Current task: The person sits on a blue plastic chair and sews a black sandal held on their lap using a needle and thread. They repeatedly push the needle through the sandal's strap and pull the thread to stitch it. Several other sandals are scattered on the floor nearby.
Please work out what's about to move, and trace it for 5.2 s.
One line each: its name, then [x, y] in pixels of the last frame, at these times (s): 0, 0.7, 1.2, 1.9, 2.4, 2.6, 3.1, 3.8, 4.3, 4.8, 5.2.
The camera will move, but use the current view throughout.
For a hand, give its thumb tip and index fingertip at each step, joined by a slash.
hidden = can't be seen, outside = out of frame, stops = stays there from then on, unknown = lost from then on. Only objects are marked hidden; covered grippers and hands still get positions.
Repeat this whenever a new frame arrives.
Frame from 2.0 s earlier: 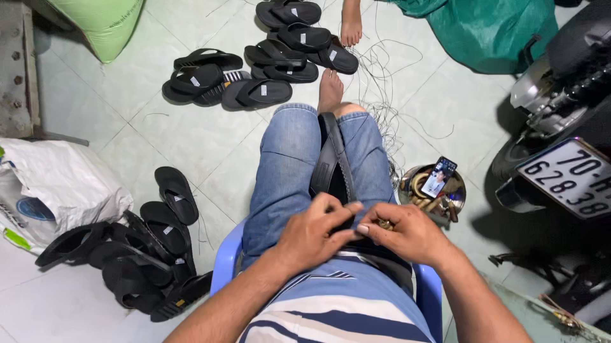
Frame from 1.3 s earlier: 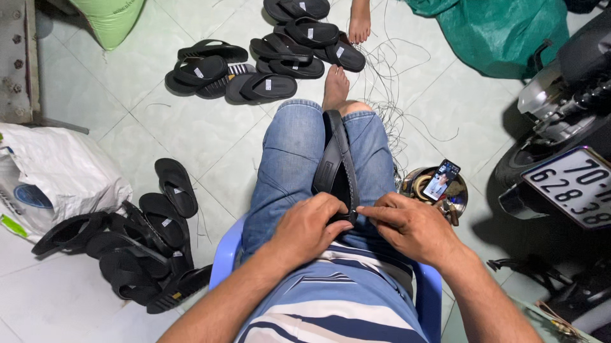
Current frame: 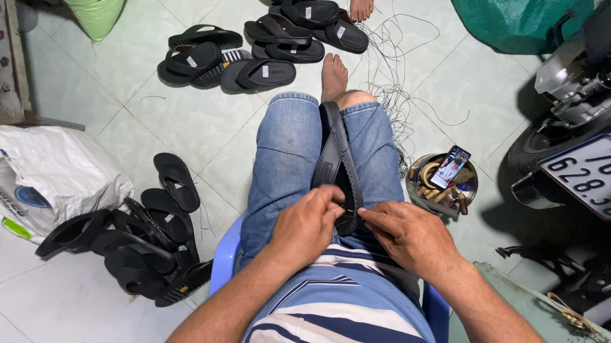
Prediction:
wooden-handled sewing awl: [373, 215] [389, 220] [386, 235] [385, 225] [384, 219] [384, 218] [403, 197] hidden hidden hidden [408, 209]
thin black sewing thread: [345, 204] [345, 215] [345, 224] [347, 212] [344, 213] [345, 207] [298, 197] [355, 214] [353, 210] [357, 209] [378, 200]
left hand: [340, 210]/[344, 195] [348, 224]/[360, 200] [335, 237]/[343, 206] [331, 223]/[342, 216] [351, 225]/[347, 206] [344, 210]/[349, 201] [224, 166]/[233, 161] [356, 217]/[357, 214] [352, 217]/[354, 214] [346, 215]/[357, 206] [350, 207]/[366, 191]
right hand: [371, 225]/[362, 218] [368, 220]/[366, 212] [361, 233]/[361, 239] [375, 213]/[372, 193] [369, 217]/[362, 213] [369, 218]/[363, 214] [387, 212]/[370, 194] [382, 229]/[364, 215] [371, 217]/[362, 210] [373, 220]/[364, 214] [419, 228]/[399, 204]

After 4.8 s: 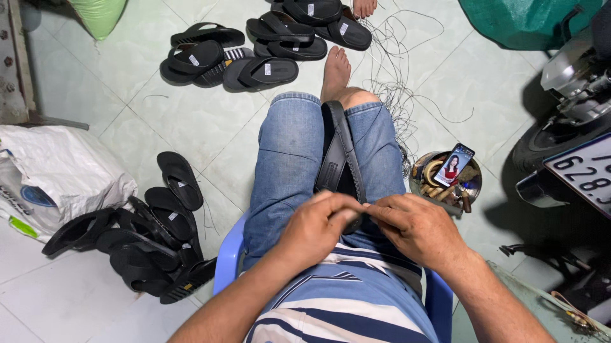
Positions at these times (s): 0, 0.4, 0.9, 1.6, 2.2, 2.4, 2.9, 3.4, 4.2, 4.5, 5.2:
wooden-handled sewing awl: hidden [412, 209] [407, 209] [394, 223] [356, 216] [383, 206] [387, 214] [388, 211] [377, 211] [375, 209] [373, 207]
thin black sewing thread: [361, 210] [382, 200] [369, 210] [369, 218] [343, 214] [347, 207] [337, 213] [348, 211] [308, 193] [356, 211] [360, 208]
left hand: [350, 215]/[361, 206] [354, 207]/[370, 191] [350, 230]/[354, 197] [353, 230]/[355, 197] [344, 228]/[345, 203] [338, 209]/[345, 202] [332, 232]/[337, 238] [360, 231]/[355, 200] [222, 167]/[207, 147] [361, 222]/[360, 208] [359, 215]/[361, 212]
right hand: [377, 221]/[368, 214] [423, 228]/[403, 204] [382, 207]/[381, 203] [377, 222]/[375, 222] [360, 221]/[348, 214] [356, 206]/[353, 207] [371, 211]/[371, 207] [369, 211]/[364, 208] [386, 219]/[370, 209] [387, 218]/[370, 208] [375, 212]/[368, 206]

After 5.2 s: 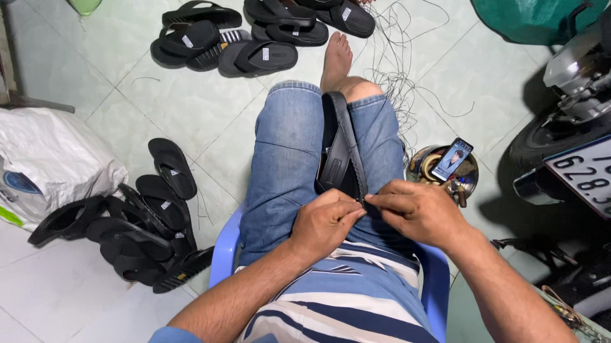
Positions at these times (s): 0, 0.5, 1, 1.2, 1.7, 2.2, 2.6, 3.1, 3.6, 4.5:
black flip-flop sandal: [341, 154] [345, 158] [345, 162] [343, 163] [340, 164] [339, 161] [340, 163] [349, 166] [341, 161] [337, 161]
wooden-handled sewing awl: [375, 204] [384, 207] [393, 210] [397, 211] [390, 212] [357, 211] [457, 177] [390, 202] [389, 205] [372, 205]
thin black sewing thread: [362, 205] [367, 207] [372, 203] [375, 201] [361, 215] [339, 209] [350, 204] [344, 205] [346, 197] [351, 207]
left hand: [361, 212]/[363, 209] [357, 216]/[363, 214] [352, 205]/[367, 196] [350, 206]/[361, 195] [347, 219]/[348, 200] [340, 219]/[335, 197] [331, 213]/[338, 206] [317, 246]/[330, 258] [340, 203]/[349, 192] [351, 214]/[351, 199]
right hand: [378, 210]/[370, 203] [379, 220]/[373, 213] [405, 234]/[383, 216] [393, 227]/[385, 194] [368, 221]/[371, 217] [357, 216]/[349, 209] [472, 149]/[467, 139] [372, 203]/[368, 199] [371, 205]/[367, 201] [384, 213]/[366, 203]

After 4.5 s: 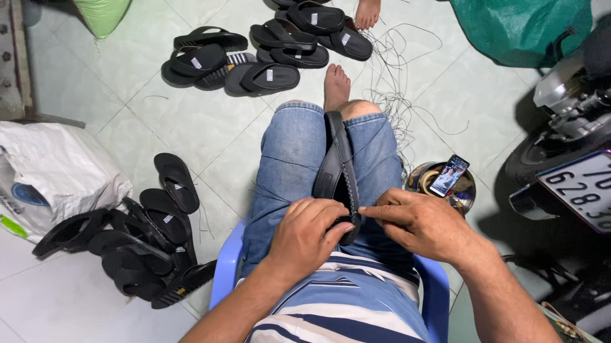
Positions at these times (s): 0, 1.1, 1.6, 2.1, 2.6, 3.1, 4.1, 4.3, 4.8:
black flip-flop sandal: [337, 175] [340, 167] [341, 171] [341, 176] [338, 176] [331, 180] [317, 174] stops
wooden-handled sewing awl: [370, 216] [369, 212] [376, 212] [383, 213] [391, 213] [521, 230] [335, 204] [330, 205] [335, 211]
thin black sewing thread: [350, 218] [358, 215] [363, 215] [369, 208] [370, 204] [374, 204] hidden hidden hidden
left hand: [351, 225]/[350, 211] [358, 219]/[360, 215] [357, 224]/[362, 217] [353, 212]/[366, 198] [351, 226]/[347, 196] [326, 210]/[331, 205] [322, 224]/[310, 203] [321, 224]/[309, 204] [327, 225]/[315, 217]
right hand: [382, 224]/[365, 215] [374, 219]/[368, 213] [377, 224]/[371, 218] [398, 236]/[378, 218] [384, 217]/[390, 179] [535, 203]/[589, 168] [347, 213]/[329, 202] [342, 214]/[324, 205] [343, 220]/[325, 204]

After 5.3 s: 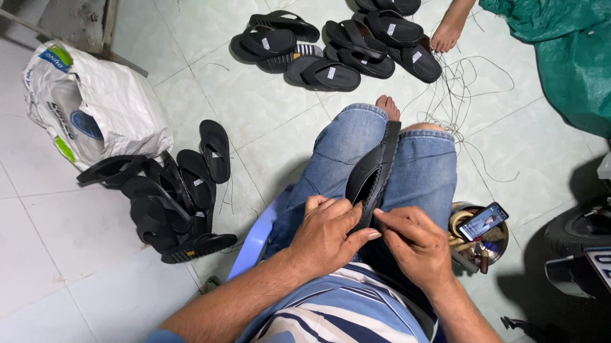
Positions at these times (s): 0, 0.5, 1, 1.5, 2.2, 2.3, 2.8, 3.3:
black flip-flop sandal: [372, 177] [373, 176] [376, 181] [373, 191] stops
wooden-handled sewing awl: [382, 219] [384, 219] [389, 226] [387, 237] [374, 233] [374, 232] [373, 231] [414, 249]
thin black sewing thread: hidden hidden hidden hidden [366, 230] [365, 226] [367, 226] [396, 233]
left hand: [374, 235]/[367, 211] [376, 234]/[367, 204] [379, 244]/[370, 213] [348, 235]/[355, 220] [360, 237]/[364, 234] [350, 227]/[362, 224] [346, 236]/[370, 224] [381, 250]/[387, 224]
right hand: [387, 228]/[377, 213] [382, 221]/[377, 213] [380, 227]/[380, 219] [391, 251]/[384, 232] [380, 248]/[372, 230] [379, 248]/[371, 232] [377, 249]/[371, 230] [420, 271]/[407, 235]

